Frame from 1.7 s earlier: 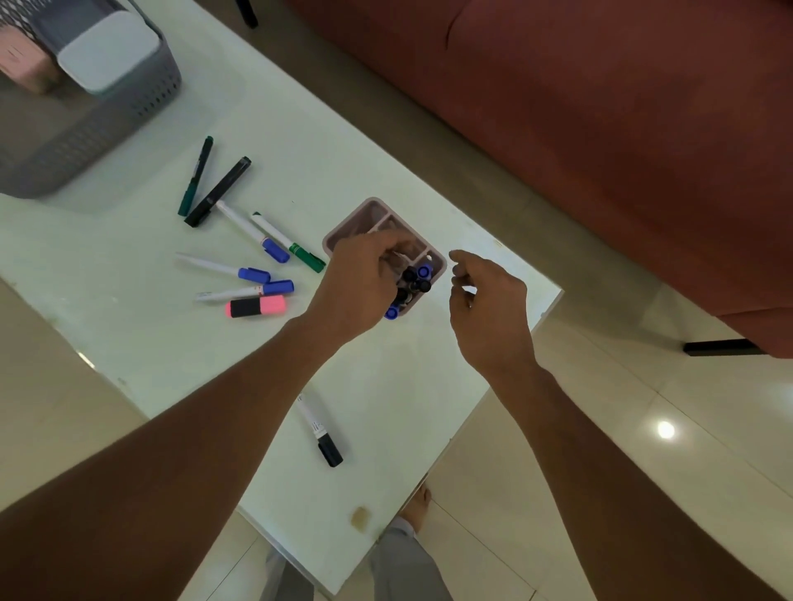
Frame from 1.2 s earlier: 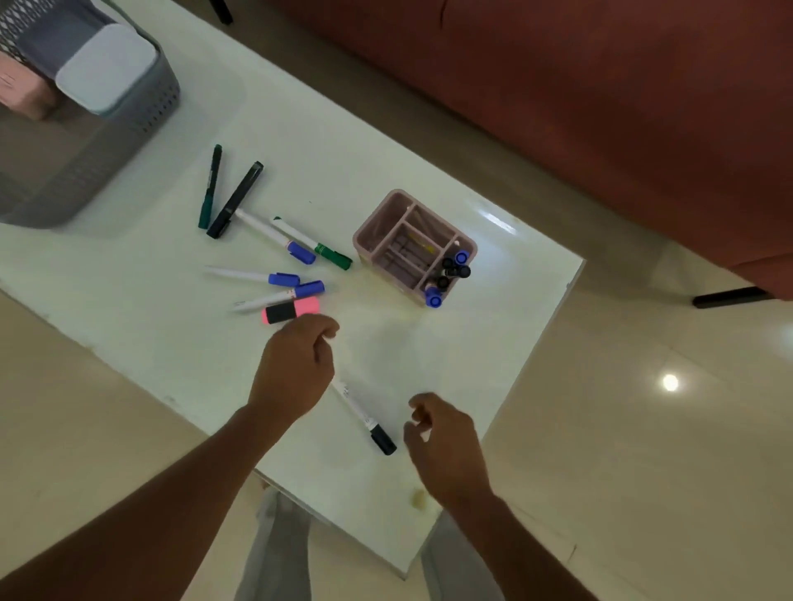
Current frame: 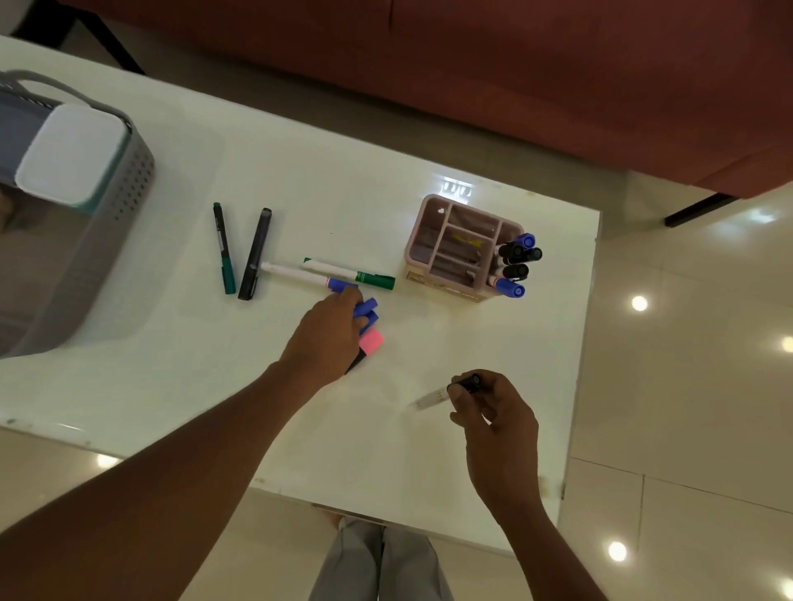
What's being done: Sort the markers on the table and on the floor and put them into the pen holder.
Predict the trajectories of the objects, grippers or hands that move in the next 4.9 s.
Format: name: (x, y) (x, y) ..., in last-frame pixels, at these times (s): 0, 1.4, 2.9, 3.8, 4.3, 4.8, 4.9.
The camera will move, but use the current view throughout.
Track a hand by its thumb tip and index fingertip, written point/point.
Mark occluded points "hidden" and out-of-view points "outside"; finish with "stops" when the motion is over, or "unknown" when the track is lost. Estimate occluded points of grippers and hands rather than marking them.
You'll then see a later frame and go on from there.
white marker with black cap: (449, 392) (445, 177) stops
pair of blue-capped white markers: (362, 313) (418, 193) (431, 192) stops
slim dark green pen: (224, 248) (224, 248) (222, 246) (431, 172) (425, 222) stops
all-black marker: (255, 254) (255, 254) (254, 252) (456, 193) (446, 210) (436, 224) (436, 224)
left hand: (358, 316)/(357, 311) (437, 198)/(427, 193) (210, 273)/(232, 254) (421, 182)/(430, 161) (409, 234)/(418, 215) (320, 285)/(327, 279) (304, 293)/(307, 273)
right hand: (456, 389)/(458, 382) (452, 171)/(449, 160) (253, 272)/(233, 260) (454, 181)/(455, 168) (449, 234)/(436, 230) (389, 300)/(381, 284) (377, 296)/(370, 270)

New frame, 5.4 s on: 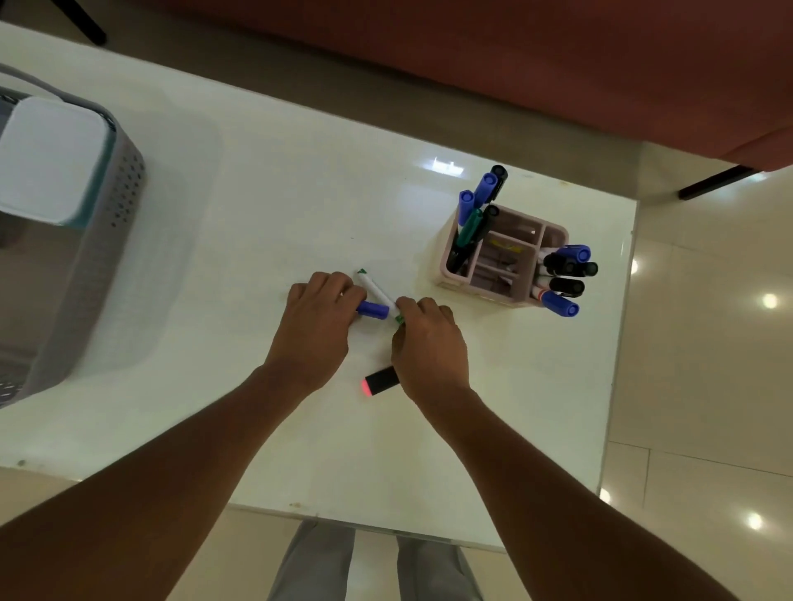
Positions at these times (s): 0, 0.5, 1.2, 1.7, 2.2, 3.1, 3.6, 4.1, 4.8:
white marker with blue cap: (362, 307) (531, 218) (481, 221) (640, 250) (604, 234) (581, 239) stops
white marker with green cap: (385, 300) (612, 239) (518, 246) (476, 249) stops
pink and black highlighter: (383, 380) (383, 380) (383, 380) (383, 380) (383, 380) (494, 325) (553, 260) (504, 281) (144, 330)
left hand: (347, 313)/(357, 299) (509, 243)/(512, 213) (466, 226)/(464, 214) (585, 262)/(609, 229) (517, 279)/(536, 259) (507, 336)/(497, 306) (541, 290)/(529, 245) (492, 319)/(490, 268) (415, 238)/(431, 239)
right hand: (401, 323)/(397, 297) (589, 236)/(628, 212) (507, 257)/(491, 219) (599, 263)/(603, 239) (594, 224)/(601, 210) (609, 305)/(592, 290) (546, 238)/(548, 236) (515, 277)/(500, 269) (561, 293)/(546, 290)

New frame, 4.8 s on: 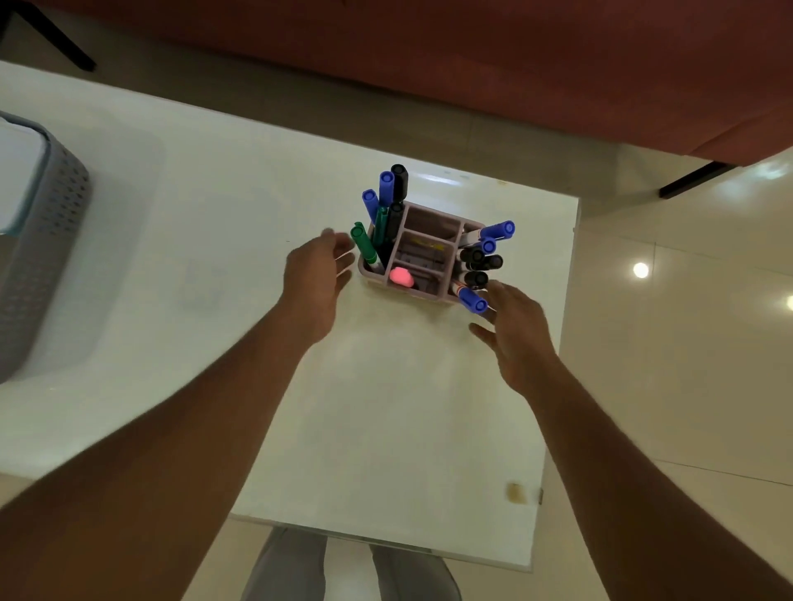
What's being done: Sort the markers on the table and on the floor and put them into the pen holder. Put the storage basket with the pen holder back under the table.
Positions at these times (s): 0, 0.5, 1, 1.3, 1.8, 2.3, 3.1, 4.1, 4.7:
pink divided pen holder: (423, 254) (389, 255) (121, 294) outside (75, 311) (115, 322) stops
gray perforated storage basket: (33, 240) (33, 240) (33, 240) (33, 240) (33, 240) (33, 240) outside outside (108, 373)
left hand: (336, 238)/(354, 240) (325, 247)/(344, 250) outside outside outside outside outside outside (6, 413)/(12, 415)
right hand: (487, 290)/(475, 288) (442, 282)/(417, 293) (47, 343)/outside outside outside outside outside outside (130, 450)/(122, 467)

